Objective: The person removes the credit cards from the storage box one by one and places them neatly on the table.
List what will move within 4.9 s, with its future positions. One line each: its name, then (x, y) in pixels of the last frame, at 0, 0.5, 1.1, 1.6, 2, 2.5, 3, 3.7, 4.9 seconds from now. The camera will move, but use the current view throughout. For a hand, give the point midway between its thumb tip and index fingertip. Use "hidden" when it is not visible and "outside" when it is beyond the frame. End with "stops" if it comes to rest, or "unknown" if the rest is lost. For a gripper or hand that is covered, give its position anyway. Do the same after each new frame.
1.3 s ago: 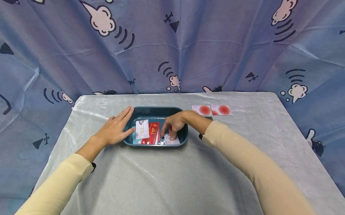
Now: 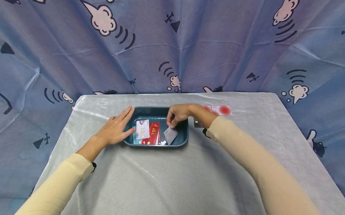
white VIP card: (170, 135) (170, 125) (182, 110) (204, 102) (219, 107) (226, 116) (228, 121) (227, 122) hidden
right hand: (177, 128) (178, 118) (189, 104) (210, 96) (225, 101) (232, 109) (234, 115) (234, 117) (181, 105)

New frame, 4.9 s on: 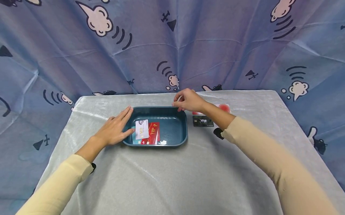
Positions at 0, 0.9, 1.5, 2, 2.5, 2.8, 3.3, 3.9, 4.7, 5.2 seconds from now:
red VIP card: (151, 134) (151, 134) (151, 134) (151, 134) (151, 134) (150, 135) (151, 133) (161, 130) (177, 114) (194, 113)
right hand: (179, 105) (157, 114) (153, 123) (152, 125) (150, 126) (151, 126) (158, 124) (170, 122) (192, 109) (209, 107)

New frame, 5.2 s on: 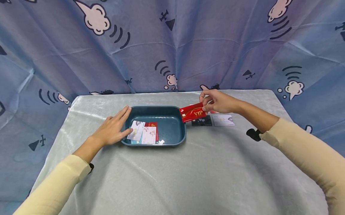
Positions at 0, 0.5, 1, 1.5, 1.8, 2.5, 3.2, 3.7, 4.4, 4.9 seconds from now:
red VIP card: (193, 112) (204, 120) (206, 128) stops
right hand: (207, 107) (217, 114) (218, 124) (217, 129) (218, 128) (199, 108) (165, 109) (156, 122) (154, 128) (153, 129)

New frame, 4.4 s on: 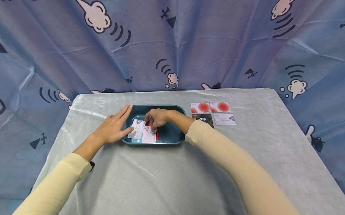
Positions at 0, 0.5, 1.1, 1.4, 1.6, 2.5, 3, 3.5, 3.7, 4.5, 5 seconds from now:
pale pink patterned card: (149, 134) (151, 134) (152, 133) (156, 133) (158, 132) (173, 126) (187, 114) (207, 111) (215, 114) (229, 128) (229, 133)
right hand: (155, 127) (154, 128) (158, 124) (162, 124) (163, 125) (181, 119) (199, 108) (220, 107) (227, 110) (241, 125) (240, 129)

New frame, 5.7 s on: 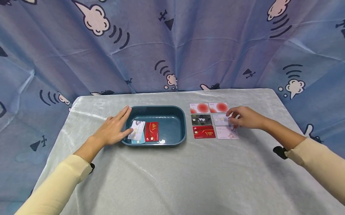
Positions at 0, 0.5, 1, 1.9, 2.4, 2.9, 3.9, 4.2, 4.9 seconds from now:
right hand: (232, 119) (199, 100) (175, 102) (162, 117) (157, 120) (157, 123) (156, 127) stops

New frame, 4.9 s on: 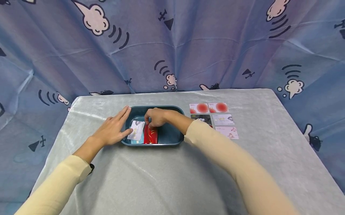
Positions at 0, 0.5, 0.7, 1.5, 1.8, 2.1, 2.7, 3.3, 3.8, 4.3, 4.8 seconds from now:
red VIP card: (151, 134) (151, 135) (152, 135) (163, 129) (169, 126) (178, 122) (194, 125) (208, 137) (210, 144) (207, 146) (207, 147)
right hand: (154, 127) (155, 126) (156, 127) (171, 123) (177, 118) (188, 115) (205, 119) (219, 132) (221, 140) stops

